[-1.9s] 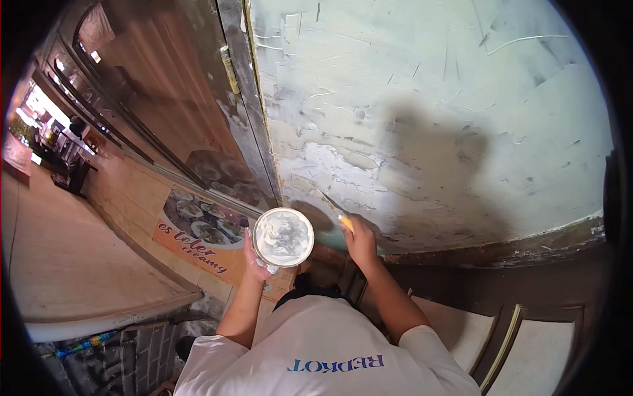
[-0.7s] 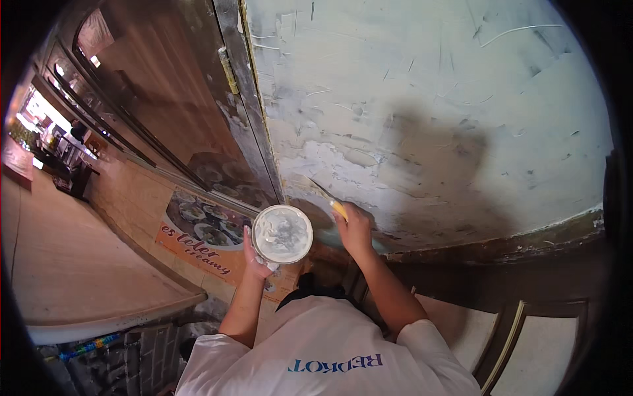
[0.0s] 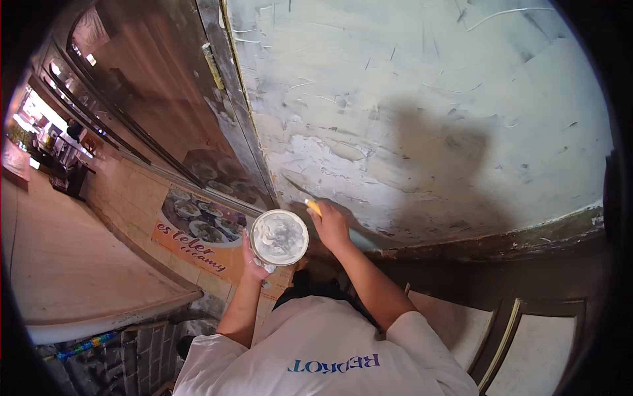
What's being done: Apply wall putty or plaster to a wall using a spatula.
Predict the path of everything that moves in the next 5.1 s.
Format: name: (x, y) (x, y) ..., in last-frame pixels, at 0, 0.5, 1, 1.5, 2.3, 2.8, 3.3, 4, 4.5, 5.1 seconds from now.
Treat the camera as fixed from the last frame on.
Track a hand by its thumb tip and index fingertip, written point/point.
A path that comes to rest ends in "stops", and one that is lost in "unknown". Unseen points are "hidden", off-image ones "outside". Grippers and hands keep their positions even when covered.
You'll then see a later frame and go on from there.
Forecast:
round white putty tub: (279, 238) (295, 242) (310, 240) (328, 238) hidden hidden (353, 238) (348, 242) stops
yellow-handled putty knife: (306, 197) (332, 201) (355, 253) (359, 246) (374, 244) (387, 257) (401, 255) (404, 237) (414, 232) (424, 236)
left hand: (244, 229)/(271, 220) (259, 231)/(287, 224) unknown
right hand: (313, 210)/(319, 203) (334, 218)/(341, 212) (369, 259)/(371, 247) (367, 258)/(372, 244) (388, 249)/(383, 253) (388, 270)/(394, 261) (391, 266)/(398, 261) (396, 242)/(404, 239) (405, 240)/(410, 238) (414, 241)/(421, 238)

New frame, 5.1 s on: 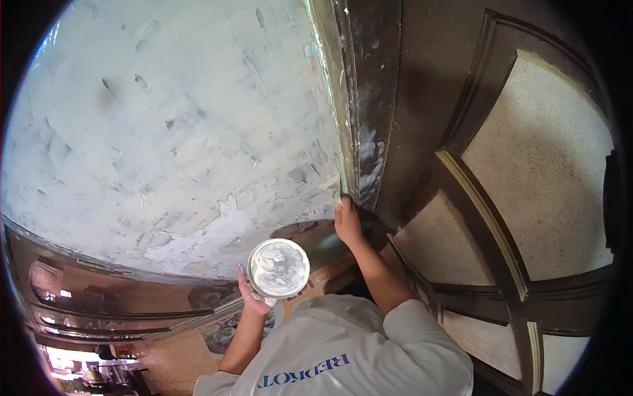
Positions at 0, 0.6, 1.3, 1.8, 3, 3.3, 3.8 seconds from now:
round white putty tub: (278, 268) (274, 271) (273, 275) (273, 271) (275, 264) (251, 269) (205, 278)
yellow-handled putty knife: (341, 192) (339, 201) (326, 188) (321, 203) (336, 187) (303, 221) (233, 256)
left hand: (239, 266)/(264, 253) (234, 270)/(260, 257) (234, 275)/(259, 261) (233, 273)/(259, 259) (234, 268)/(261, 251) (214, 281)/(233, 258) (183, 313)/(190, 281)
right hand: (336, 206)/(342, 197) (335, 214)/(342, 203) (323, 203)/(331, 193) (321, 219)/(328, 210) (337, 203)/(345, 193) (311, 237)/(313, 222) (255, 259)/(248, 244)

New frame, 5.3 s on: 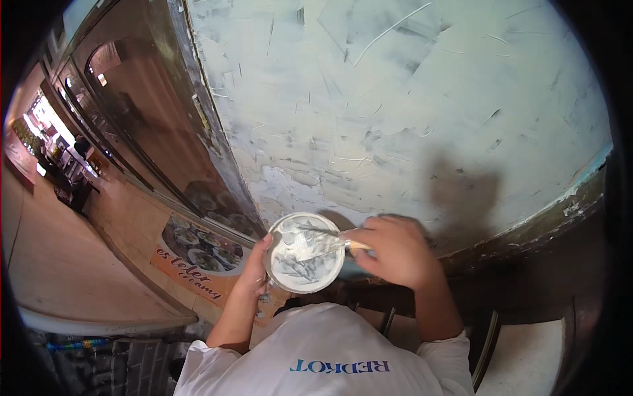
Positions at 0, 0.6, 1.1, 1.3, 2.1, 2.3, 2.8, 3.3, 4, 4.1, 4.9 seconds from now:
round white putty tub: (305, 252) (294, 236) (287, 241) (285, 239) (268, 231) (264, 228) (257, 225) (259, 226) (256, 229) (257, 228) (251, 229)
yellow-handled putty knife: (334, 239) (310, 256) (317, 239) (314, 234) (299, 229) (293, 224) (283, 229) (291, 229) (312, 197) (314, 195) (295, 188)
left hand: (269, 235)/(288, 234) (255, 239)/(276, 227) (244, 239)/(268, 230) (241, 237)/(267, 226) (227, 229)/(251, 217) (222, 226)/(247, 215) (220, 222)/(242, 214) (223, 224)/(245, 214) (219, 226)/(241, 216) (221, 226)/(242, 216) (215, 227)/(237, 218)
right hand: (360, 252)/(349, 239) (326, 273)/(322, 256) (335, 254)/(330, 235) (333, 253)/(329, 233) (314, 244)/(309, 225) (312, 239)/(306, 222) (299, 241)/(299, 229) (303, 246)/(307, 230) (306, 219)/(315, 209) (310, 216)/(315, 206) (293, 215)/(300, 209)

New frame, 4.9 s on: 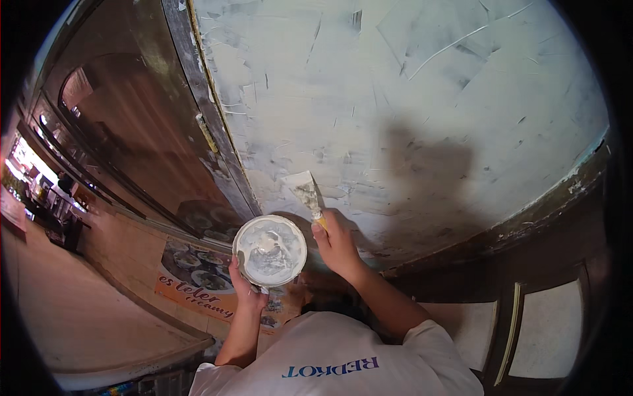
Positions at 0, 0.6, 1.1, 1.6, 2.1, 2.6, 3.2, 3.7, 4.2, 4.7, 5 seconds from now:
round white putty tub: (270, 250) (267, 253) (268, 259) (268, 261) (271, 262) (275, 261) (280, 259) (285, 258) (280, 261) (280, 262) (288, 259)
yellow-handled putty knife: (312, 201) (341, 221) (333, 227) (328, 242) (348, 236) (370, 239) (372, 231) (356, 248) (356, 220) (373, 239) (367, 229)
right hand: (315, 229)/(320, 221) (340, 241)/(342, 237) (331, 239)/(332, 244) (335, 253)/(342, 242) (347, 246)/(355, 243) (367, 251)/(373, 247) (371, 239)/(374, 244) (363, 262)/(368, 252) (359, 235)/(367, 230) (370, 251)/(372, 250) (367, 242)/(370, 241)

